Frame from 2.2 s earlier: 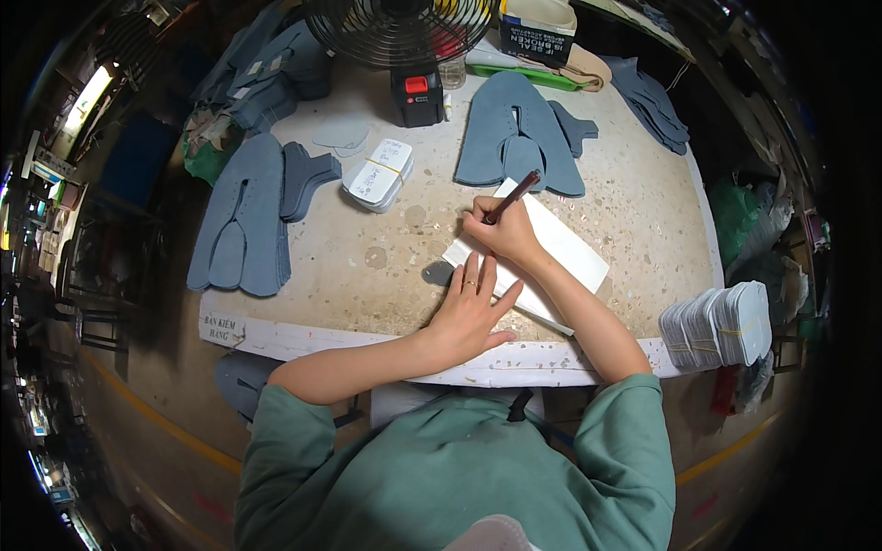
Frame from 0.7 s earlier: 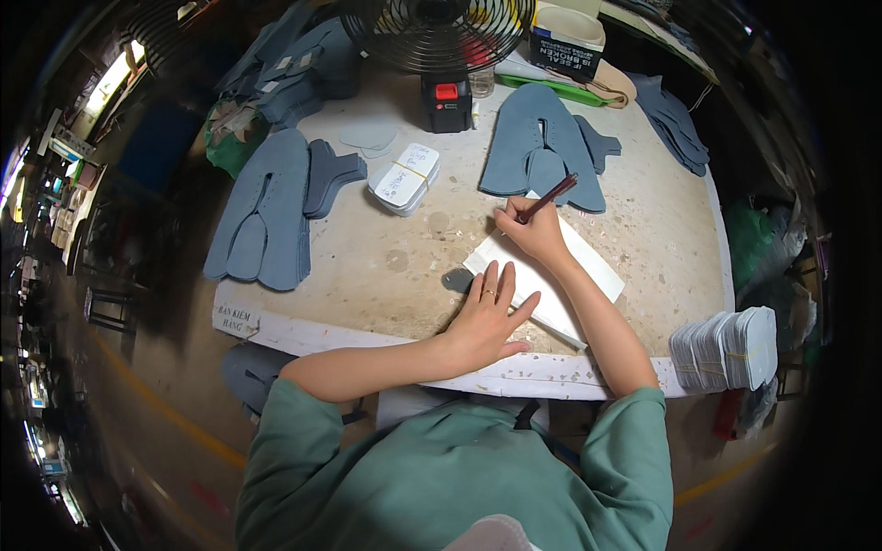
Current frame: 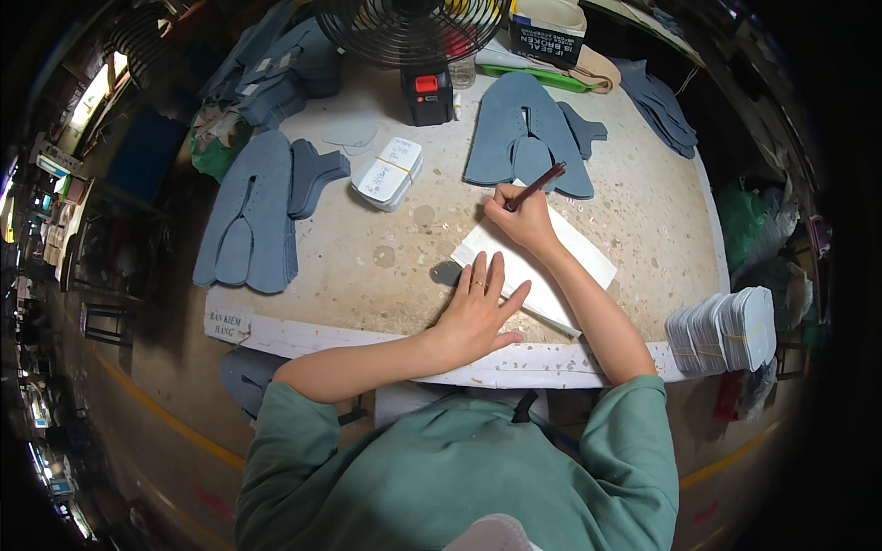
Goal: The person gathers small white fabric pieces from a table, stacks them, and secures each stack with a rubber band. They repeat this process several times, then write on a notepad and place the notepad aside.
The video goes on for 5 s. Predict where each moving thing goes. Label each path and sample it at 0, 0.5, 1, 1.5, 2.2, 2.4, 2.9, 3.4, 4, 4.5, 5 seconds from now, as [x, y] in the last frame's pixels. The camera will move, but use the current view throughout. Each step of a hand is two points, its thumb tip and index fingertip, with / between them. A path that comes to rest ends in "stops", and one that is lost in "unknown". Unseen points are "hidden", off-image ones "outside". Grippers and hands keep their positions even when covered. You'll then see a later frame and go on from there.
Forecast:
dark red pen: [535, 186] [533, 187] [542, 185] [544, 179] [544, 183] [543, 182] [547, 182] [548, 185] [573, 182] [563, 190] [562, 191]
white grid-paper notepad: hidden hidden [537, 258] [536, 259] [534, 261] [533, 262] [533, 262] [534, 263] [533, 268] [523, 275] [523, 275]
right hand: [488, 201]/[510, 213] [486, 201]/[507, 212] [494, 195]/[513, 210] [493, 192]/[514, 205] [497, 189]/[517, 203] [497, 190]/[516, 202] [501, 187]/[518, 201] [505, 185]/[519, 197] [512, 184]/[533, 200] [504, 191]/[519, 205] [503, 191]/[518, 205]

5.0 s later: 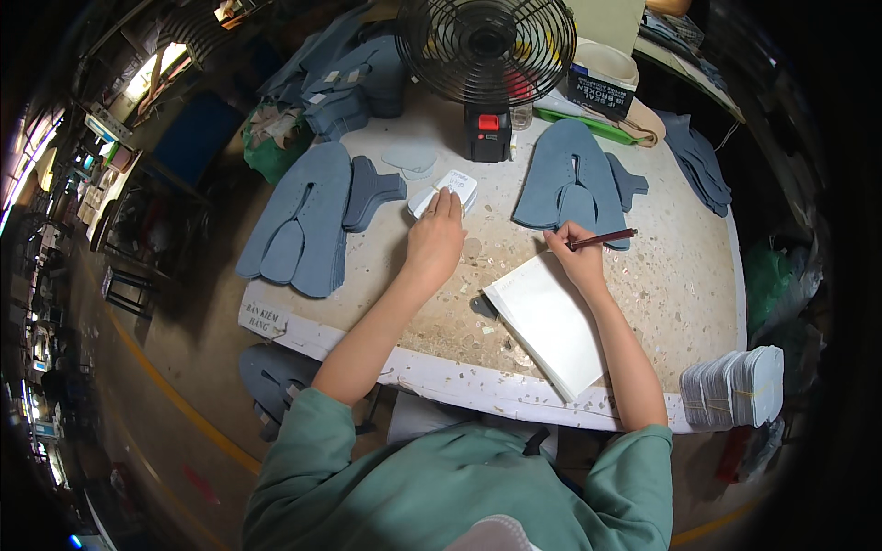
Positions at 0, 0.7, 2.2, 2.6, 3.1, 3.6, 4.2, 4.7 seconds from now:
dark red pen: [601, 240] [592, 233] [616, 237] [629, 236] [581, 262] stops
white grid-paper notepad: [554, 315] [551, 318] [549, 318] [568, 312] stops
left hand: [461, 230]/[453, 198] [537, 349]/[542, 334] [519, 363]/[538, 338] [531, 338]/[537, 334] [540, 358]/[533, 346] [534, 351]/[539, 322] stops
right hand: [546, 233]/[558, 248] [549, 235]/[565, 252] [573, 220]/[581, 241] [557, 231]/[573, 248] [527, 265]/[549, 279] stops

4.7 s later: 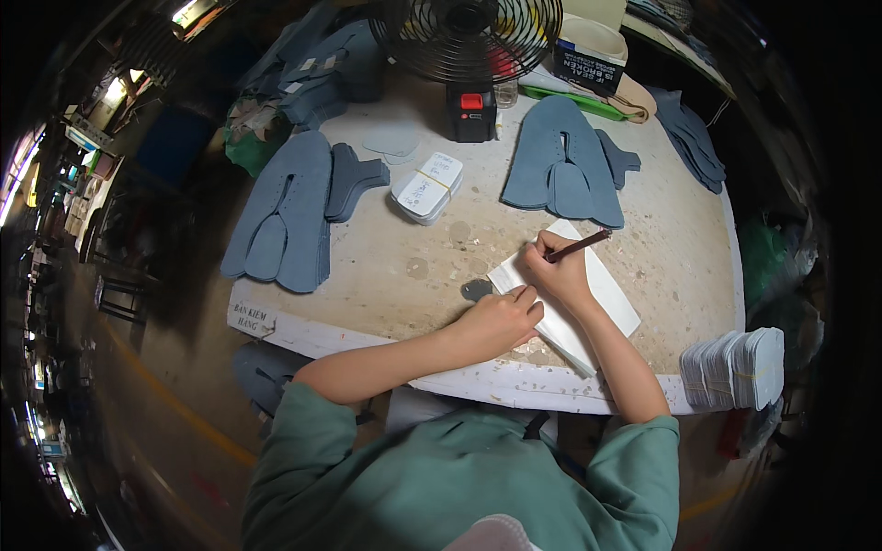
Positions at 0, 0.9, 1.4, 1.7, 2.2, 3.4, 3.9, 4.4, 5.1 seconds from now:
dark red pen: [579, 245] [584, 240] [586, 241] [588, 238] [586, 240] [618, 243] [680, 270] [673, 189] [501, 164]
white grid-paper notepad: [568, 296] [567, 297] [564, 296] [565, 295] [564, 296] [564, 299] [537, 217] [590, 127] [582, 131]
small rubber-banded stack of white pieces: [427, 187] [427, 187] [427, 187] [427, 187] [427, 187] [427, 187] [427, 187] [434, 181] [488, 214]
left hand: [528, 336]/[530, 310] [529, 336]/[530, 310] [530, 337]/[536, 305] [530, 336]/[536, 304] [529, 336]/[536, 304] [527, 324]/[532, 306] [478, 203]/[476, 195] [442, 204]/[412, 156] [487, 247]/[482, 188]
right hand: [525, 247]/[545, 262] [535, 238]/[554, 254] [533, 237]/[554, 255] [536, 242]/[553, 255] [535, 246]/[551, 258] [558, 212]/[555, 225] [619, 255]/[590, 220] [645, 161]/[646, 158] [487, 173]/[516, 170]

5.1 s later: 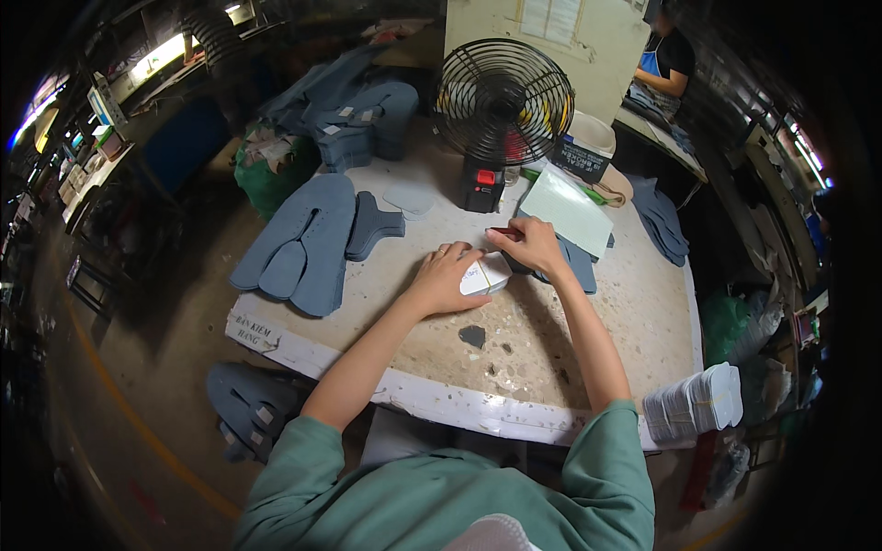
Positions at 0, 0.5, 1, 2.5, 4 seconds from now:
dark red pen: [506, 231] [497, 227] [488, 223] stops
small rubber-banded stack of white pieces: [484, 274] [479, 278] [471, 277] [453, 262] [488, 347]
thin translucent gray template piece: [408, 196] [404, 197] [411, 184] [429, 239] [401, 313]
left hand: [480, 302]/[482, 251] [481, 302]/[474, 260] [472, 301]/[466, 251] [420, 250]/[418, 222] [389, 324]/[372, 322]
right hand: [489, 239]/[510, 240] [422, 224]/[424, 200] [430, 196]/[429, 191] [623, 311]/[638, 279] [505, 378]/[525, 343]

